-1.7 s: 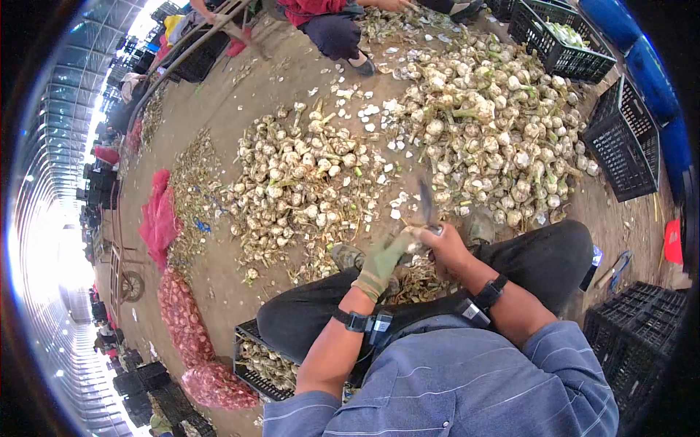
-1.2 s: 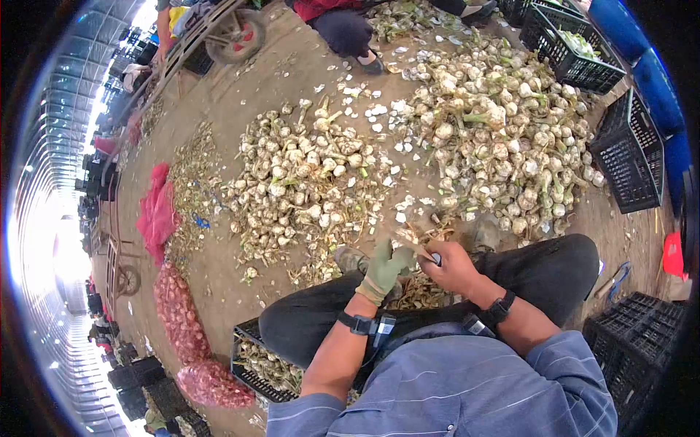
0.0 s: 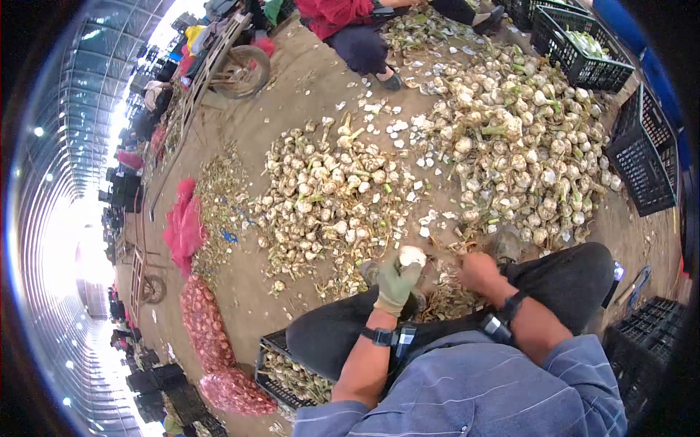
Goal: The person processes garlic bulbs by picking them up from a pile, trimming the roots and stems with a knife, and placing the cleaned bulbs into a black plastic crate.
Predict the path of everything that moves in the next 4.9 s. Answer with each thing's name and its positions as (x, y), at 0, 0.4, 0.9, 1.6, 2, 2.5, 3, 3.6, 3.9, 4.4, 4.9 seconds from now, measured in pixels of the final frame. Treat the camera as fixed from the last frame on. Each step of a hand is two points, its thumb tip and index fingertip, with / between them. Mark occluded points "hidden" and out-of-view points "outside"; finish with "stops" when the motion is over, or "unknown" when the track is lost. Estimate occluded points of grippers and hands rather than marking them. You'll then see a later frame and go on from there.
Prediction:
knife: (446, 251) (452, 238) (448, 242) (454, 217) (463, 226) (430, 269) (424, 273) (450, 236) (445, 235) (442, 243) (451, 238)
garlic bulb: (412, 258) (450, 82) hidden hidden hidden hidden hidden hidden hidden hidden hidden
garlic bulb: hidden hidden hidden (422, 238) (442, 267) (415, 260) (414, 262) (411, 259) (431, 272) (406, 260) (470, 126)
left hand: (417, 261)/(414, 251) (419, 153)/(405, 145) (312, 195)/(303, 193) (390, 254)/(398, 241) (455, 284)/(442, 250) (427, 271)/(421, 250) (423, 281)/(420, 258) (421, 269)/(418, 251) (441, 283)/(432, 246) (406, 250)/(411, 243) (422, 154)/(422, 145)
right hand: (459, 274)/(466, 270) (459, 261)/(470, 260) (452, 257)/(458, 258) (450, 238)/(442, 244) (451, 256)/(446, 252) (442, 285)/(452, 279) (442, 282)/(449, 271) (446, 259)/(447, 260) (437, 267)/(441, 259) (447, 264)/(450, 266) (452, 254)/(459, 256)

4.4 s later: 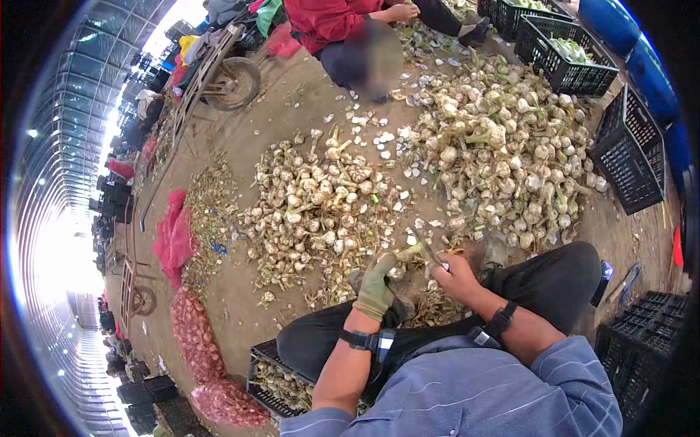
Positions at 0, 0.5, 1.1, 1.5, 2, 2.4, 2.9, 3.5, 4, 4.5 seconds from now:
knife: (428, 248) (436, 244) (433, 248) (430, 251) (418, 258) (419, 277) (439, 249) (423, 245) (433, 252) (439, 253)
garlic bulb: (393, 265) (451, 133) hidden hidden hidden hidden hidden hidden hidden hidden
garlic bulb: hidden hidden hidden (333, 227) (389, 240) (406, 262) (393, 271) (421, 269) (393, 269) (426, 159)
left hand: (392, 255)/(397, 249) (405, 161)/(405, 153) (333, 241)/(325, 227) (338, 230)/(328, 220) (399, 256)/(400, 240) (416, 279)/(419, 262) (409, 285)/(411, 270) (420, 285)/(414, 259) (396, 270)/(402, 253) (406, 171)/(418, 160)
right hand: (433, 268)/(436, 270) (438, 260)/(446, 261) (436, 261)/(446, 268) (437, 263)/(443, 267) (426, 274)/(436, 271) (433, 290)/(443, 281) (447, 262)/(454, 261) (415, 276)/(417, 267) (432, 272)/(434, 271) (438, 266)/(442, 268)

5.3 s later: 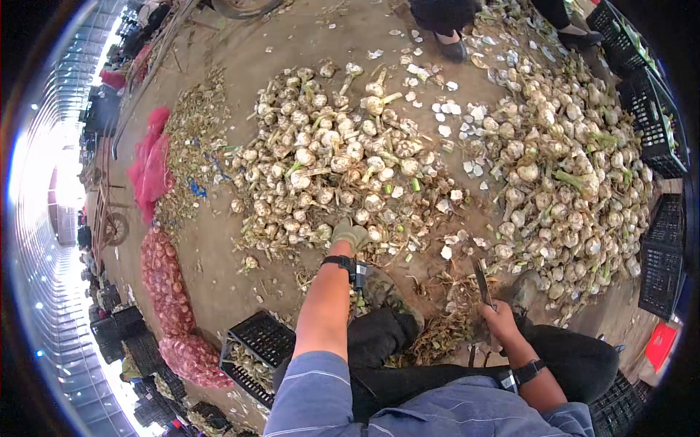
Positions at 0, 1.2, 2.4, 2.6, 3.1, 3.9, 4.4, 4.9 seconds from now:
knife: (482, 284) (477, 293) (486, 272) (489, 278) (487, 283) (485, 290) (485, 286) (494, 295)
left hand: (364, 234)/(352, 224) (340, 239)/(328, 226) (369, 222)/(346, 214) (346, 211)/(344, 217) (316, 245)/(327, 241) (332, 254)/(324, 244) (356, 225)/(348, 221) (379, 237)/(359, 222)
right hand: (482, 308)/(481, 315) (476, 316)/(481, 315) (484, 294)/(486, 304) (486, 299)/(488, 306) (486, 303)/(487, 311) (484, 313)/(487, 320) (485, 312)/(488, 321) (493, 320)/(497, 329)

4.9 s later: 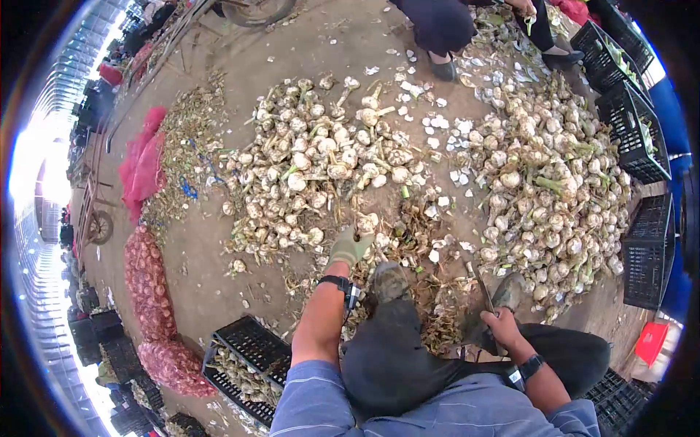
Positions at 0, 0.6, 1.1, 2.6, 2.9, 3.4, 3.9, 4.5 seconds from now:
knife: (482, 291) (483, 284) (488, 376) (507, 328) (475, 364) (508, 332) (496, 348) (501, 295)
garlic bulb: (364, 225) (354, 222) (475, 364) (478, 367) (473, 364) (486, 350) (472, 345) (447, 323)
left hand: (370, 239)/(351, 225) (352, 220)/(370, 220) (474, 385)/(483, 349) (484, 380)/(484, 365) (478, 385)/(480, 357) (478, 363)/(479, 344) (476, 334)/(482, 333) (465, 317)/(457, 313)
right hand: (483, 314)/(488, 323) (483, 313)/(485, 315) (494, 390)/(508, 380) (505, 339)/(506, 338) (486, 369)/(492, 364) (487, 362)/(490, 352) (490, 364)/(498, 353) (500, 322)/(496, 322)

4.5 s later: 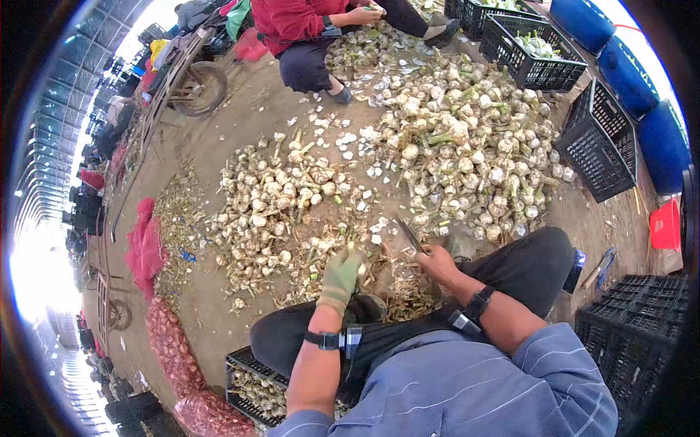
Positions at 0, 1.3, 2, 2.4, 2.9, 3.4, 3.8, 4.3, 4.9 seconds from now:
knife: (409, 235) (404, 218) (405, 260) (386, 279) (411, 251) (393, 251) (397, 248) (409, 235) (402, 242)
garlic bulb: hidden (364, 224) (381, 262) (371, 270) (357, 257) (341, 261) (362, 264) hidden hidden
left hand: (362, 252)/(364, 256) (364, 233)/(367, 213) (390, 274)/(386, 259) (388, 283)/(376, 260) (360, 258)/(365, 254) (339, 256)/(343, 243) (351, 269)/(362, 248) (359, 188)/(346, 184) (321, 236)/(306, 235)
right hand: (419, 257)/(422, 261) (397, 238)/(396, 246) (405, 277)/(415, 270) (405, 288)/(414, 277) (413, 261)/(417, 257) (401, 273)/(406, 274) (408, 269)/(413, 269) (414, 259)/(417, 266) (405, 259)/(408, 265)

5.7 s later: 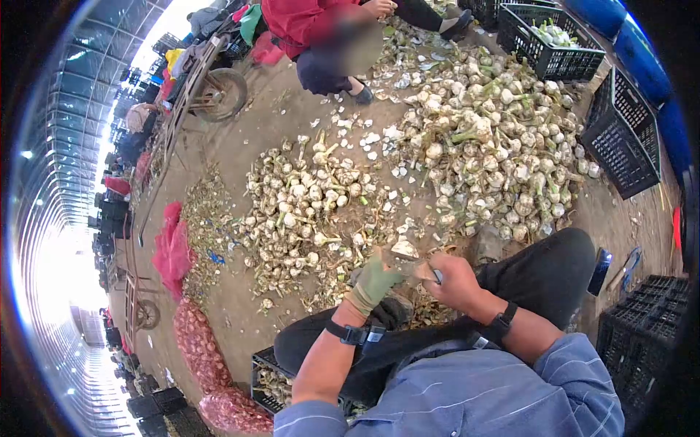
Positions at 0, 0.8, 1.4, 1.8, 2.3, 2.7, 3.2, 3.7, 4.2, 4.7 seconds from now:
knife: (413, 267) (432, 258) (431, 258) (432, 255) (440, 238) (436, 238) (427, 239) (415, 246) (417, 271) (412, 275)
garlic bulb: (402, 251) (392, 266) (389, 257) (413, 264) (384, 242) hidden hidden hidden hidden hidden
garlic bulb: hidden hidden hidden hidden hidden hidden hidden (379, 224) (408, 250) (403, 263)
left hand: (407, 269)/(412, 253) (402, 269)/(391, 247) (395, 262)/(391, 241) (404, 254)/(417, 255) (373, 229)/(386, 226) (356, 210)/(346, 209) (358, 245)/(353, 230) (381, 235)/(382, 227) (412, 269)/(408, 251) (407, 280)/(404, 268)
right hand: (426, 283)/(437, 274) (439, 267)/(442, 261) (432, 273)/(435, 269) (435, 269)/(441, 269) (447, 262)/(449, 266) (442, 261)/(444, 263) (430, 256)/(435, 259) (420, 260)/(426, 257) (432, 282)/(443, 272) (433, 281)/(441, 272)

